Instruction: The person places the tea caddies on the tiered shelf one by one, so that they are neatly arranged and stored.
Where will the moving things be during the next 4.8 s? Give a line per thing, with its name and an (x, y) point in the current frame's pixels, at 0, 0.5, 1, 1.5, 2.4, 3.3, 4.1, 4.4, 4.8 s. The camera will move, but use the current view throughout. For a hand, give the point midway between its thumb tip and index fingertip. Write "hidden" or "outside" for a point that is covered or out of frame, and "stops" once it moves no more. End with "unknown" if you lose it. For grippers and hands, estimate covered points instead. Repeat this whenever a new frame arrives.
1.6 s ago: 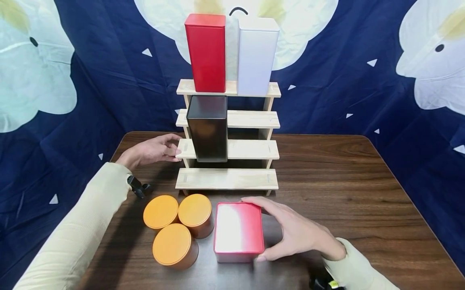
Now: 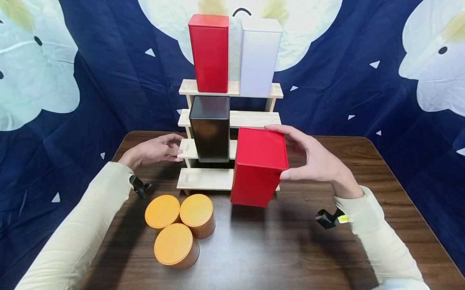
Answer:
red rectangular tea tin: (259, 166) (259, 148) (256, 138) (254, 133) (257, 130) stops
right hand: (268, 152) (269, 131) (263, 121) (259, 115) (265, 109) (277, 111) (280, 136) (264, 150) (240, 169)

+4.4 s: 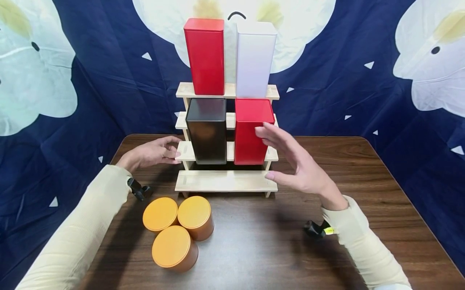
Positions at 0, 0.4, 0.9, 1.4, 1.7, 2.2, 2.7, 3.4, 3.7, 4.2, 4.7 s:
orange round tea tin: (195, 217) (195, 217) (195, 217) (195, 217) (195, 217) (195, 217) (195, 218) (205, 211) (213, 204) (229, 189) (242, 180)
right hand: (260, 150) (237, 170) (218, 184) (205, 200) (200, 204) (193, 211) (192, 212) (203, 204) (211, 197) (229, 183) (243, 174)

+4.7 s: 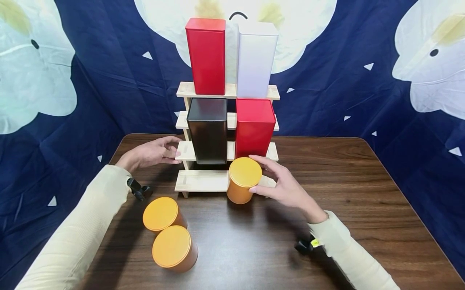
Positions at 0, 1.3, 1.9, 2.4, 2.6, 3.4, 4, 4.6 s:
orange round tea tin: (243, 180) (256, 175) stops
right hand: (244, 174) (255, 170) (256, 169) (256, 167) (256, 168) (255, 169) (223, 189) (192, 221)

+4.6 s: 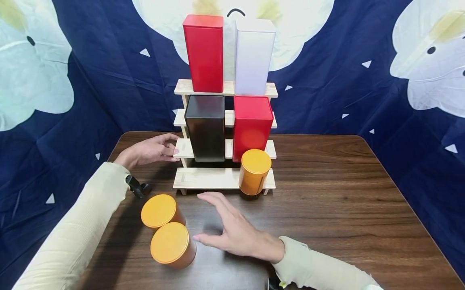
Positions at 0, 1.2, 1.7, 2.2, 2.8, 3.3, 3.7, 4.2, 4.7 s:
orange round tea tin: (173, 245) (172, 245) (173, 244) (180, 239) (197, 208) (206, 191) (208, 185) (209, 179) (209, 177)
right hand: (190, 218) (169, 242) (168, 245) (177, 237) (195, 204) (204, 185) (204, 181) (204, 174) (203, 174)

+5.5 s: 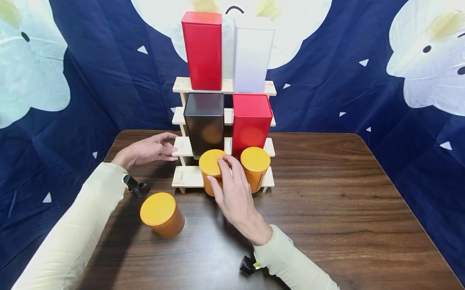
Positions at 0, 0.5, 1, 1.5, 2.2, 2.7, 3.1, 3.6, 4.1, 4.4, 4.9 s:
right hand: (206, 169) (208, 165) (206, 165) (202, 170) (180, 187) (164, 203) (157, 211) (153, 212) (153, 212) (154, 213) (158, 208)

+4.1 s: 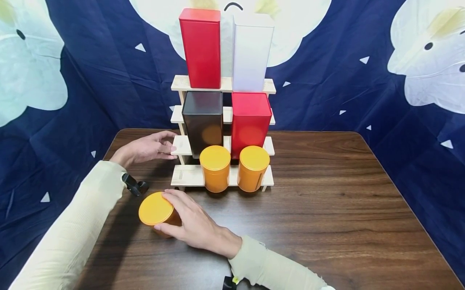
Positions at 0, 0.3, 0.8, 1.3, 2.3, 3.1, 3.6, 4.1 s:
orange round tea tin: (160, 213) (161, 215) (165, 212) (170, 199) (174, 183) (176, 176) (180, 171) (183, 167)
right hand: (151, 211) (152, 213) (157, 208) (161, 196) (165, 181) (163, 176) (167, 170) (171, 167)

